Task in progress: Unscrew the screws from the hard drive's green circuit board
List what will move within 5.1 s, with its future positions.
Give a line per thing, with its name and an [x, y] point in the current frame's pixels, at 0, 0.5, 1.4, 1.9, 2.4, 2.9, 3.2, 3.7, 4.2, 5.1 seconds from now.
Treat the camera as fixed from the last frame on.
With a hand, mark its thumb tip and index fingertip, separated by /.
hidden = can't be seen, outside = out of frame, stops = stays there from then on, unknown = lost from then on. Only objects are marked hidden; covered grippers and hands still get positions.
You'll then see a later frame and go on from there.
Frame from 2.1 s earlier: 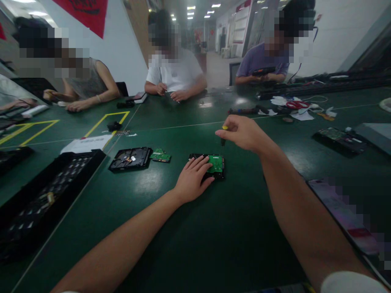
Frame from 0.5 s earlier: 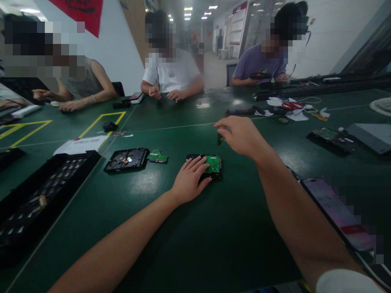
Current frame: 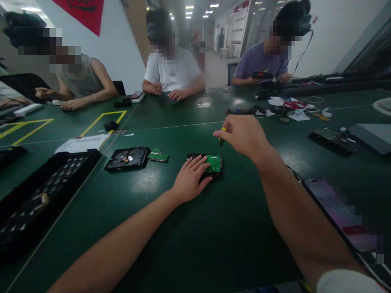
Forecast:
yellow and black screwdriver: [222, 139] [220, 139] [222, 141] [219, 147] [221, 148] [223, 149] [223, 149] [220, 145] [221, 140] [221, 140]
right hand: [215, 132]/[223, 131] [218, 132]/[212, 130] [224, 138]/[218, 138] [219, 136]/[219, 135] [220, 138]/[220, 136] [223, 138]/[223, 138] [227, 139]/[223, 138] [217, 135]/[218, 135] [216, 133]/[220, 130] [220, 131]/[222, 131]

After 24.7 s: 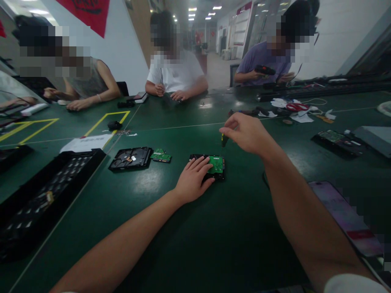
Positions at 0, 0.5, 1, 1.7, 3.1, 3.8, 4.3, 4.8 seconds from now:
right hand: [222, 129]/[224, 128] [223, 129]/[224, 129] [223, 128]/[224, 129] [224, 127]/[224, 129] [224, 128]/[222, 129] [221, 131]/[228, 131] [222, 125]/[219, 134] [220, 131]/[228, 135]

